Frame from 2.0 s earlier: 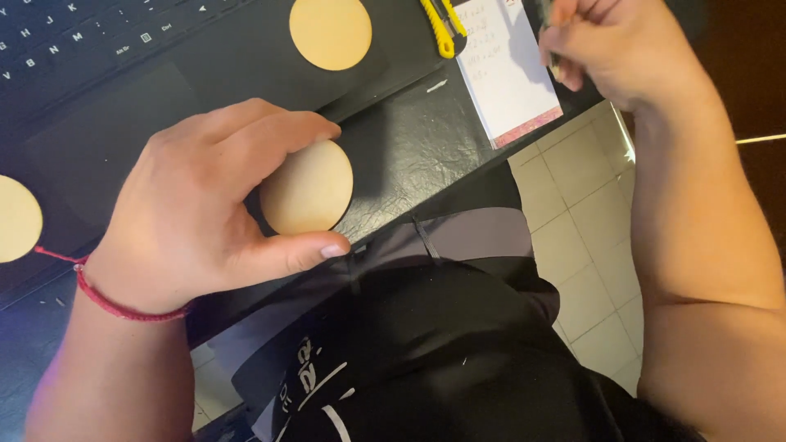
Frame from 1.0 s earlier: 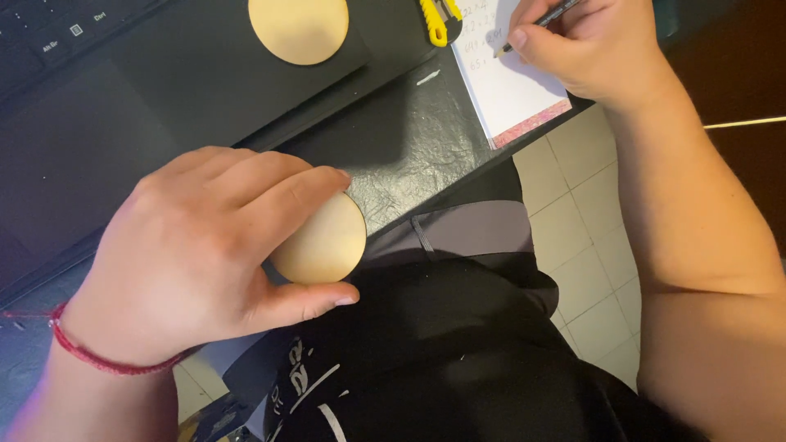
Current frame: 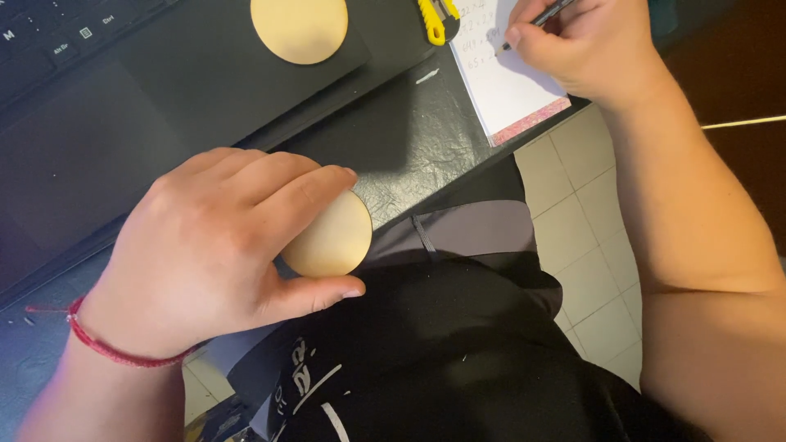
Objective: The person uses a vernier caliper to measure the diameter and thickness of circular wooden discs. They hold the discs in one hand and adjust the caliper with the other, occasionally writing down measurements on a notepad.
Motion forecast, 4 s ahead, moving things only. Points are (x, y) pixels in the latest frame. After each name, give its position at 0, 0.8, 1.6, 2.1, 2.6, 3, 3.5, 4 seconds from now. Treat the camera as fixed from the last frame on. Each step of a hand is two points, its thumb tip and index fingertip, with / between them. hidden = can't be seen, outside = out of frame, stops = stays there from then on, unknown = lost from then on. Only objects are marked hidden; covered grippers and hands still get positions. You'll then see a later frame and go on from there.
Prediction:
round wooden disc: (325, 232) (326, 235) (330, 233) (324, 240) (281, 243) (258, 238) (245, 146) (287, 17)
dark pencil: (549, 15) (550, 6) (560, 7) outside outside outside stops
left hand: (367, 279)/(343, 187) (366, 283)/(342, 189) (370, 281)/(348, 187) (364, 302)/(346, 188) (326, 282)/(315, 174) (310, 254)/(279, 146) (297, 213)/(208, 78) outside
right hand: (520, 31)/(523, 33) (529, 20)/(528, 35) (522, 22)/(528, 25) outside outside unknown

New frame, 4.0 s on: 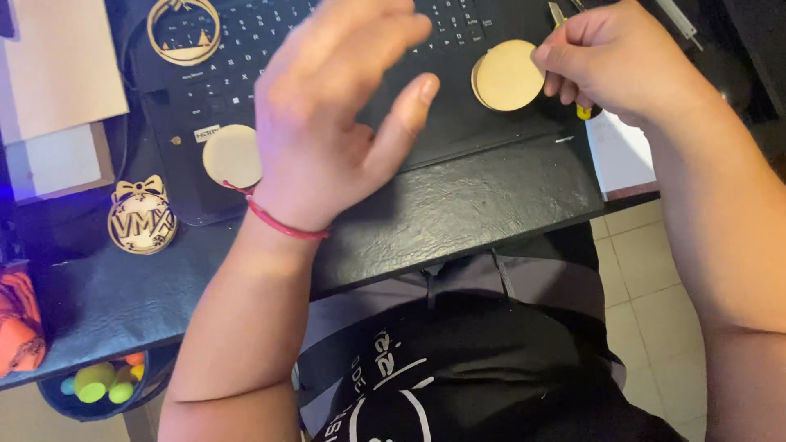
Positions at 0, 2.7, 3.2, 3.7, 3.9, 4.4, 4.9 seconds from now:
round wooden disc: (233, 156) (233, 156) (244, 145) (228, 149) (231, 149) (213, 158) (219, 229)
metal vernier caliper: (677, 21) (677, 21) (677, 21) (677, 21) (677, 21) (677, 21) outside
left hand: (428, 71)/(423, 30) (272, 280)/(257, 246) (245, 191)/(173, 161) (243, 172)/(177, 149) (249, 166)/(186, 136) (237, 177)/(196, 133) (211, 231)/(187, 225)

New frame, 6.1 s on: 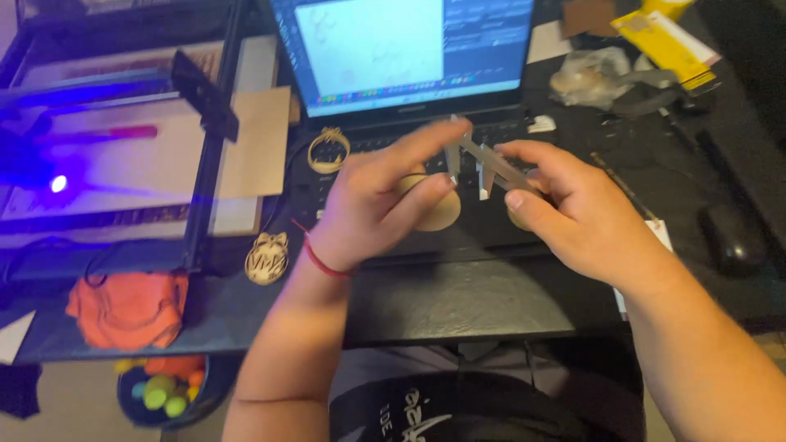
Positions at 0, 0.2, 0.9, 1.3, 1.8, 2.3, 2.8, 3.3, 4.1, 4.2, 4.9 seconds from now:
round wooden disc: (432, 205) (412, 196) (409, 164) (394, 163) (401, 174) (395, 179) (397, 180) (395, 176) (388, 179) (389, 179) (394, 180)
metal vernier caliper: (516, 178) (493, 203) (502, 169) (483, 177) (496, 191) (475, 210) (482, 211) (479, 210) (482, 211) stops
left hand: (444, 178)/(447, 124) (418, 176)/(435, 173) (399, 175)/(385, 127) (393, 173)/(377, 127) (404, 183)/(381, 130) (399, 183)/(392, 134) (401, 182)/(394, 133) (400, 179)/(386, 129) (396, 184)/(386, 136) (398, 184)/(388, 137) (401, 186)/(382, 131)
right hand: (518, 197)/(502, 156) (495, 218)/(472, 173) (508, 197)/(478, 167) (470, 195)/(451, 164) (484, 222)/(453, 167) (467, 240)/(435, 202) (462, 219)/(448, 189) (460, 238)/(449, 215) (454, 235)/(451, 191) (454, 234)/(452, 181) (464, 235)/(463, 179)

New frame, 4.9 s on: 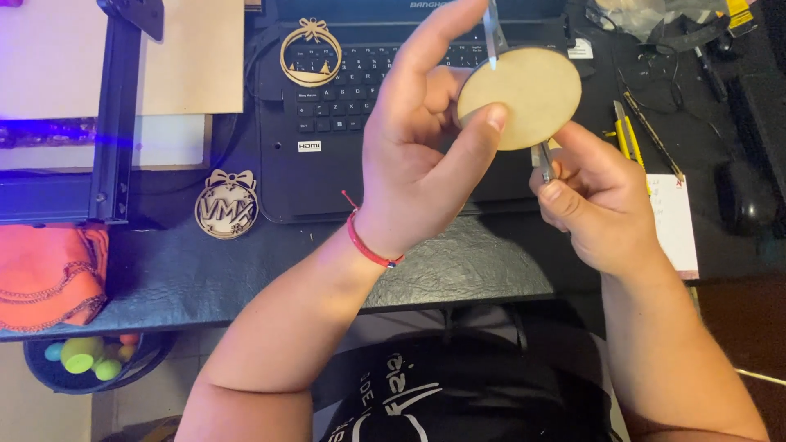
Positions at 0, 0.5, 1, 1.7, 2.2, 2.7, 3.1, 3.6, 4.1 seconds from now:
round wooden disc: (519, 98) (515, 93) (519, 139) (526, 132) (526, 138) (526, 138) (528, 139) (527, 140) (540, 144)
metal vernier caliper: (540, 155) (535, 157) (580, 126) (612, 115) (615, 121) (615, 123) stops
left hand: (500, 112)/(471, 11) (492, 111)/(450, 14) (512, 157)/(457, 31) (538, 176)/(488, 39) (535, 178)/(491, 47) (535, 180)/(494, 53) (538, 180)/(494, 53) (538, 171)/(500, 58) (537, 147)/(546, 111)
right hand: (546, 190)/(539, 110) (543, 189)/(529, 113) (612, 180)/(620, 99) (654, 159)/(696, 69) (657, 151)/(696, 74) (662, 153)/(691, 82) (663, 157)/(693, 84) (663, 164)/(690, 85) (663, 169)/(692, 88)

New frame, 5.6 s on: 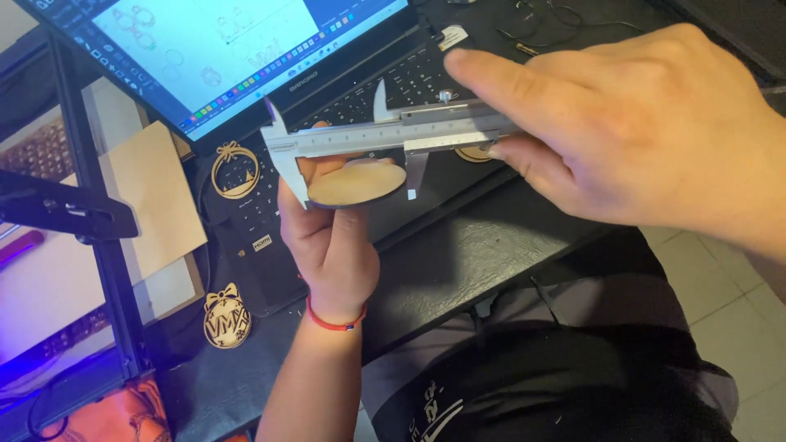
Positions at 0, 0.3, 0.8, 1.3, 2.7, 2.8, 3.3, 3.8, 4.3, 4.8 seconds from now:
left hand: (351, 190)/(316, 142) (354, 192)/(309, 143) (357, 190)/(318, 141) (355, 191)/(305, 137) (358, 189)/(309, 140) (358, 190)/(315, 140) (359, 192)/(329, 144) (360, 189)/(327, 140) (366, 190)/(323, 136) (368, 181)/(348, 145)
right hand: (510, 133)/(471, 63) (508, 131)/(475, 22) (514, 140)/outside (515, 142)/outside (523, 141)/outside (523, 141)/outside (521, 139)/outside (516, 139)/outside (522, 142)/outside (524, 148)/(468, 14)

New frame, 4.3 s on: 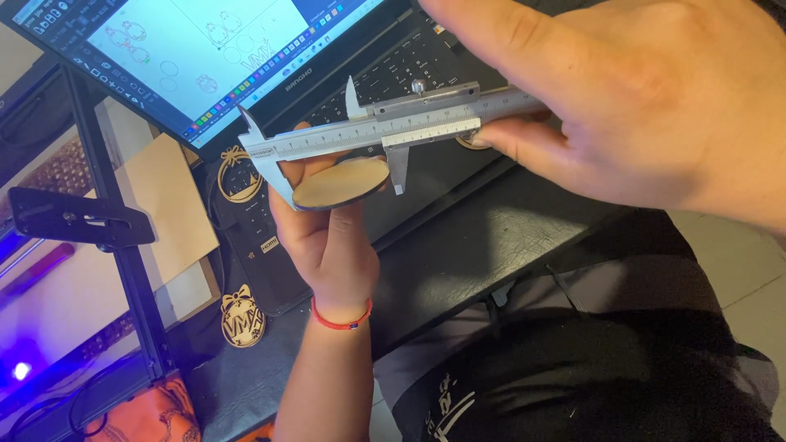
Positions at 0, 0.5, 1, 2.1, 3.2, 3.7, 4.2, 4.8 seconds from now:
round wooden disc: (341, 183) (344, 184) (350, 183) (352, 184) (409, 188) (406, 183) (390, 161) (404, 153)
metal vernier caliper: (409, 123) (412, 125) (423, 122) (447, 116) hidden outside (604, 30) (518, 81)
left hand: (349, 191)/(306, 138) (350, 182)/(329, 145) (352, 188)/(328, 158) (344, 196)/(334, 157) (396, 189)/(402, 180) (392, 194)/(395, 180) (377, 184)/(375, 153) (398, 201)/(369, 120)
right hand: (508, 130)/outside (512, 135)/outside (500, 119)/(452, 2) (516, 133)/(479, 1) outside/(777, 9) outside (601, 87)/outside (519, 126)/(557, 46)

